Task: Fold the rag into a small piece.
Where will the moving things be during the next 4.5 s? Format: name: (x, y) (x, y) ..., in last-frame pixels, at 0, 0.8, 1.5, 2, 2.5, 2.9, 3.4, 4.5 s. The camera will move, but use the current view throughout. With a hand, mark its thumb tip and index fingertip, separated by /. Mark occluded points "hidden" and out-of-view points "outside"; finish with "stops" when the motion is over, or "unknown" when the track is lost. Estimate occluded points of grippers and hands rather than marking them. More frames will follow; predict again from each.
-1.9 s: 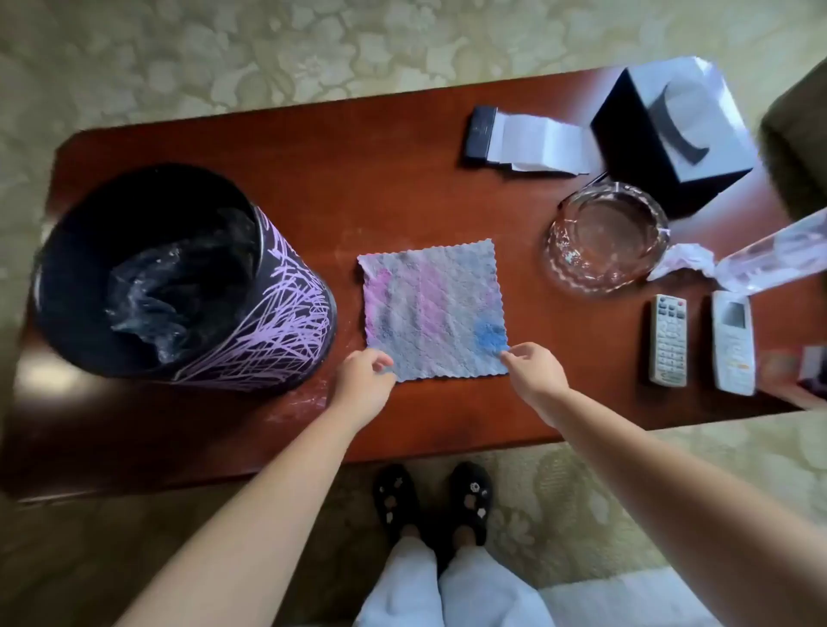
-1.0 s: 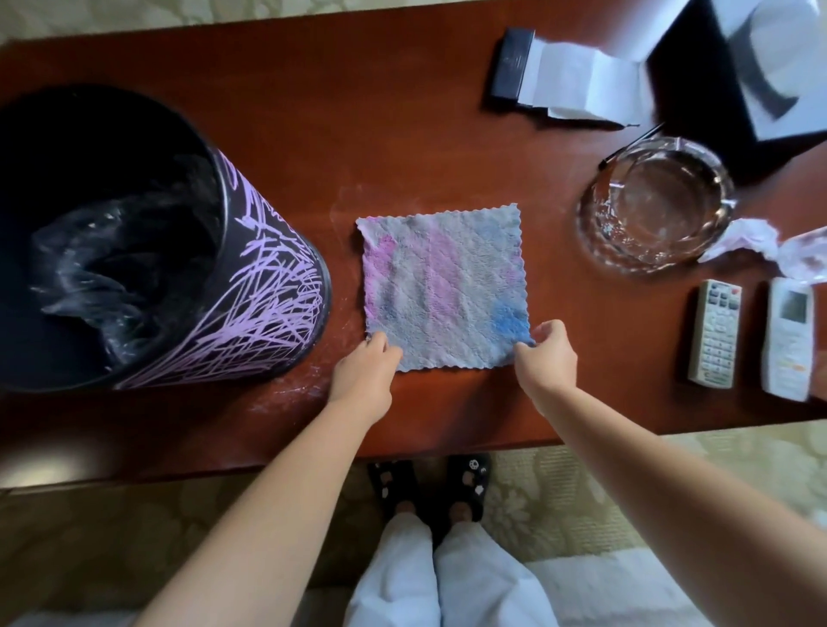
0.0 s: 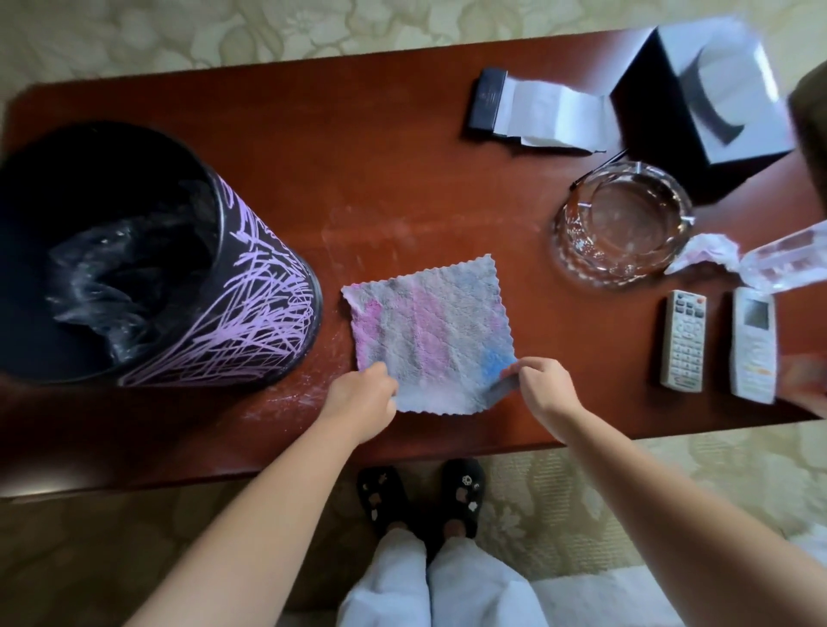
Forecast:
purple and grey rag: (430, 336) (429, 322) (447, 423) (444, 397) (440, 356) (442, 358) (443, 351) (431, 341)
left hand: (385, 390)/(390, 385) (395, 334)/(388, 327) (369, 446)/(379, 440) (355, 388)/(380, 380) (358, 333)/(372, 323) (357, 351)/(368, 342) (380, 359)/(382, 358) (376, 335)/(372, 331)
right hand: (527, 379)/(500, 377) (492, 311)/(485, 302) (542, 415)/(523, 414) (537, 373)/(514, 366) (519, 332)/(497, 327) (522, 333)/(510, 326) (510, 339)/(509, 319) (509, 320)/(517, 311)

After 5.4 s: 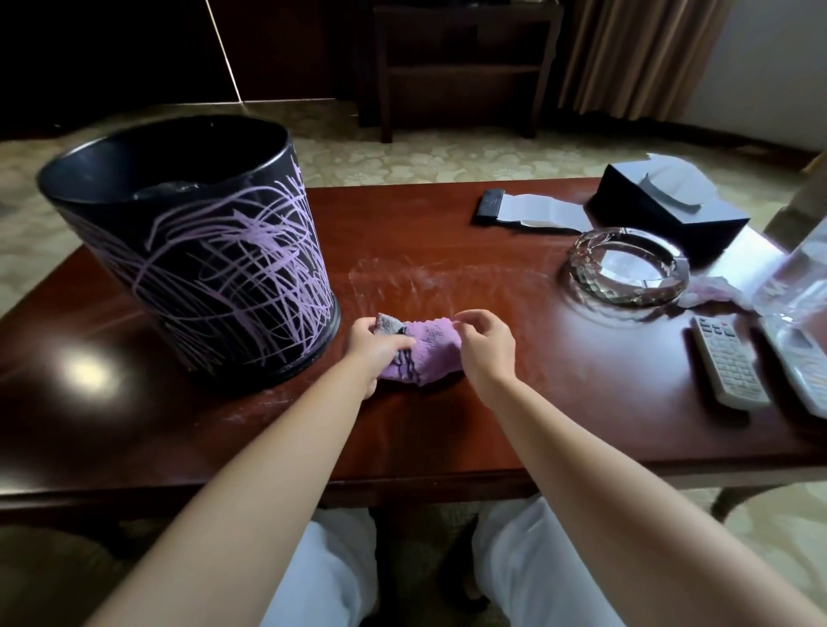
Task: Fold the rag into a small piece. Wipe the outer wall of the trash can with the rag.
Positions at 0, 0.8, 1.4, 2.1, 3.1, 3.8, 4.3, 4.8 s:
purple and grey rag: (424, 350) (385, 344) (274, 392) (242, 353) (215, 271) (260, 353) (250, 367) (271, 385)
left hand: (416, 342)/(393, 327) (358, 315)/(377, 314) (240, 387)/(240, 352) (236, 344)/(229, 330) (154, 143)/(174, 149) (207, 177)/(206, 183) (209, 174)/(210, 179) (214, 182)/(213, 189)
right hand: (462, 329)/(450, 321) (402, 318)/(404, 320) (285, 317)/(286, 349) (244, 288)/(247, 323) (220, 191)/(228, 212) (270, 288)/(281, 299) (269, 299)/(278, 315) (283, 323)/(289, 335)

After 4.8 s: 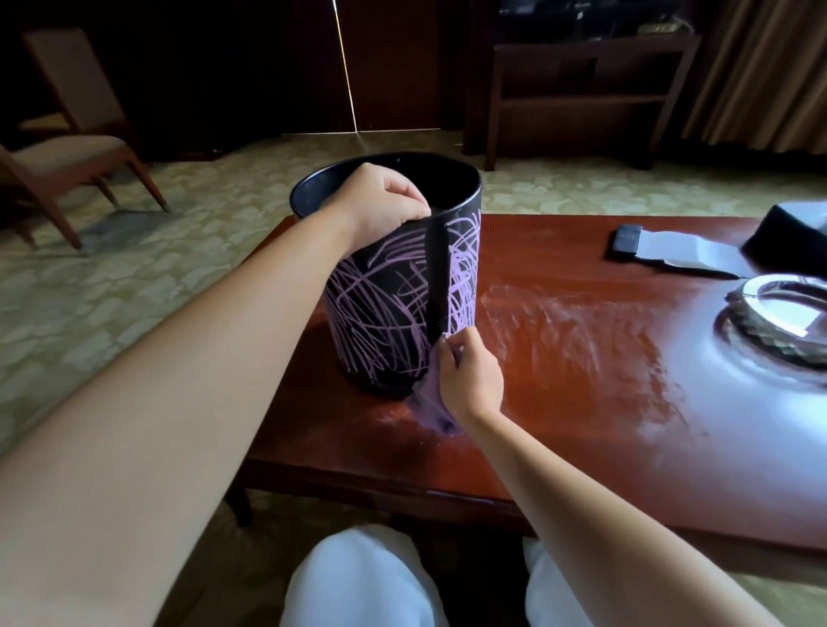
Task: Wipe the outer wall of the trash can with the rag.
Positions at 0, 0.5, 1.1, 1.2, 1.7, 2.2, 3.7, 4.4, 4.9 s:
purple and grey rag: (430, 396) (429, 421) (429, 419) (426, 419) (428, 418) (429, 420) (430, 410) (436, 422) (441, 424)
black trash can with purple scribbles: (390, 275) (391, 275) (391, 272) (390, 274) (392, 274) (394, 274) (410, 272) (428, 276) (428, 277)
left hand: (431, 212)/(433, 219) (433, 208)/(434, 217) (436, 207)/(437, 217) (436, 206)/(435, 217) (444, 178)/(440, 195) (422, 200)/(431, 226) (439, 201)/(457, 211) (445, 201)/(470, 230) (451, 193)/(466, 230)
right hand: (446, 340)/(449, 351) (443, 368)/(444, 369) (445, 365)/(448, 370) (436, 368)/(447, 370) (442, 381)/(451, 384) (451, 387)/(446, 378) (459, 363)/(458, 371) (465, 378)/(465, 385) (467, 378)/(466, 384)

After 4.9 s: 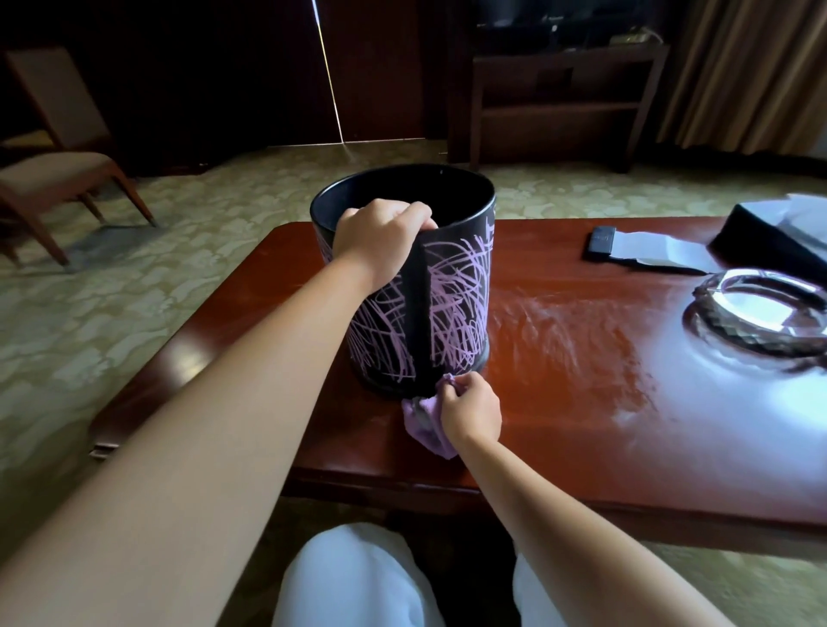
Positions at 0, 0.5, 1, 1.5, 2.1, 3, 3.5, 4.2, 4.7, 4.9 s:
purple and grey rag: (428, 420) (423, 406) (425, 404) (430, 379) (429, 372) (433, 369) (434, 360) (429, 359) (426, 351) (426, 362)
left hand: (424, 202)/(441, 236) (435, 196)/(427, 238) (438, 200)/(422, 233) (440, 200)/(423, 235) (437, 193)/(421, 234) (438, 204)/(415, 241) (436, 200)/(411, 244) (430, 201)/(406, 242) (431, 205)/(414, 246) (431, 209)/(420, 241)
right hand: (451, 375)/(450, 381) (442, 365)/(442, 371) (443, 367)/(441, 370) (441, 357)/(440, 359) (441, 348)/(438, 350) (448, 341)/(447, 339) (451, 328)/(448, 329) (444, 327)/(440, 328) (445, 315)/(441, 317) (443, 328)/(439, 330)

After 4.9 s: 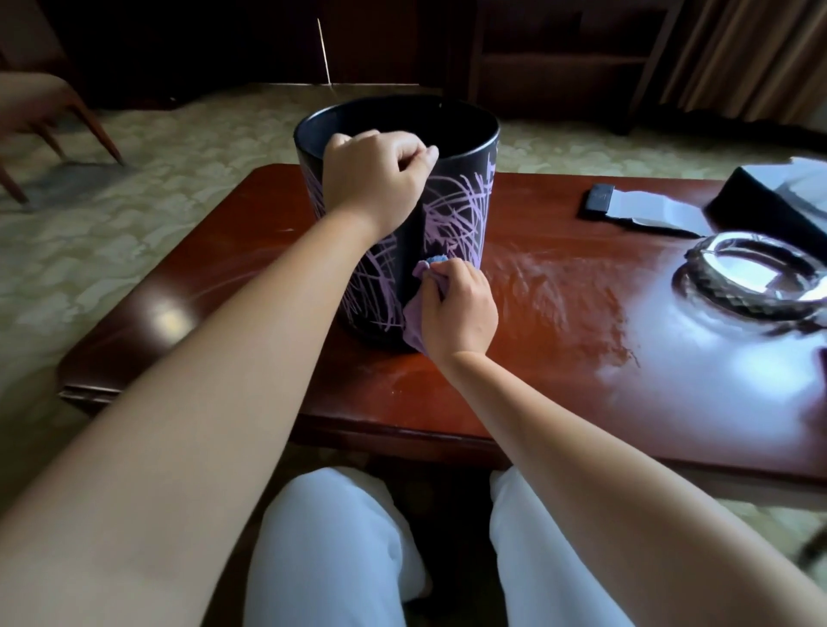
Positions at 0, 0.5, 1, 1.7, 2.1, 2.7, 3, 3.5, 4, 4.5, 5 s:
purple and grey rag: (416, 308) (414, 297) (416, 287) (413, 279) (411, 282) (414, 262) (416, 256) (413, 256) (413, 237) (415, 265) (430, 329)
left hand: (430, 135)/(416, 172) (430, 134)/(428, 152) (431, 131)/(430, 142) (432, 136)/(431, 151) (408, 132)/(422, 152) (399, 146)/(424, 156) (400, 147)/(425, 154) (395, 149)/(421, 158) (390, 152)/(415, 145) (410, 143)/(416, 152) (437, 131)/(422, 156)
right hand: (435, 272)/(431, 274) (437, 256)/(433, 259) (442, 249)/(437, 250) (436, 236)/(434, 239) (435, 238)/(432, 241) (441, 214)/(439, 218) (444, 207)/(442, 211) (438, 206)/(437, 211) (436, 179)/(436, 186) (444, 214)/(443, 219) (454, 277)/(451, 282)

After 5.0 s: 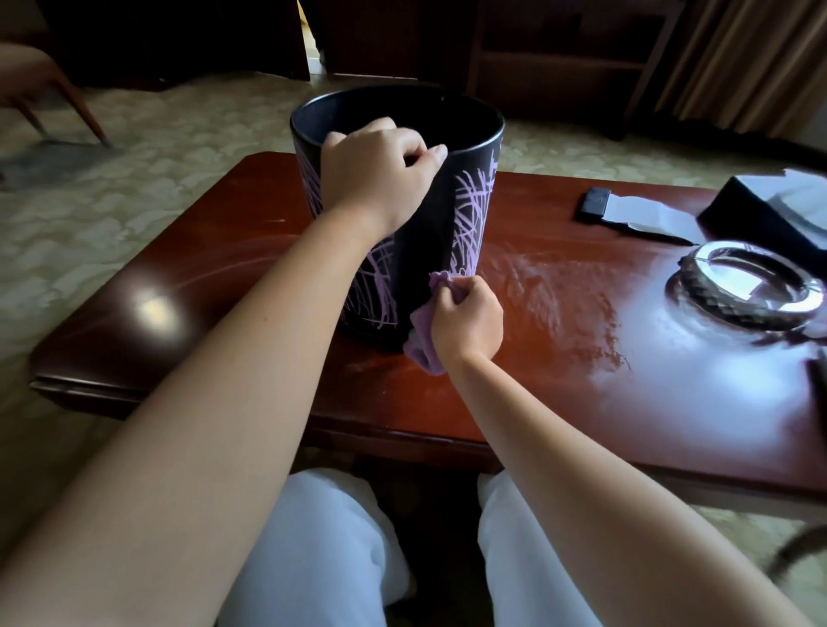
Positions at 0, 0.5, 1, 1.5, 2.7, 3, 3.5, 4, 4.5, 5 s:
purple and grey rag: (424, 330) (422, 347) (423, 364) (419, 373) (434, 364) (434, 366) (434, 363) (437, 360) (434, 363) (437, 352)
left hand: (440, 126)/(423, 151) (438, 125)/(422, 148) (441, 137)/(439, 158) (449, 141)/(435, 162) (450, 142)/(436, 156) (452, 142)/(435, 157) (456, 139)/(438, 158) (460, 140)/(437, 161) (457, 142)/(434, 165) (455, 143)/(431, 166)
right hand: (451, 277)/(447, 283) (451, 301)/(449, 304) (445, 315)/(442, 321) (439, 324)/(434, 333) (465, 317)/(463, 322) (465, 320)/(461, 325) (465, 312)/(462, 318) (466, 308)/(463, 315) (464, 311)/(463, 318) (467, 295)/(464, 305)

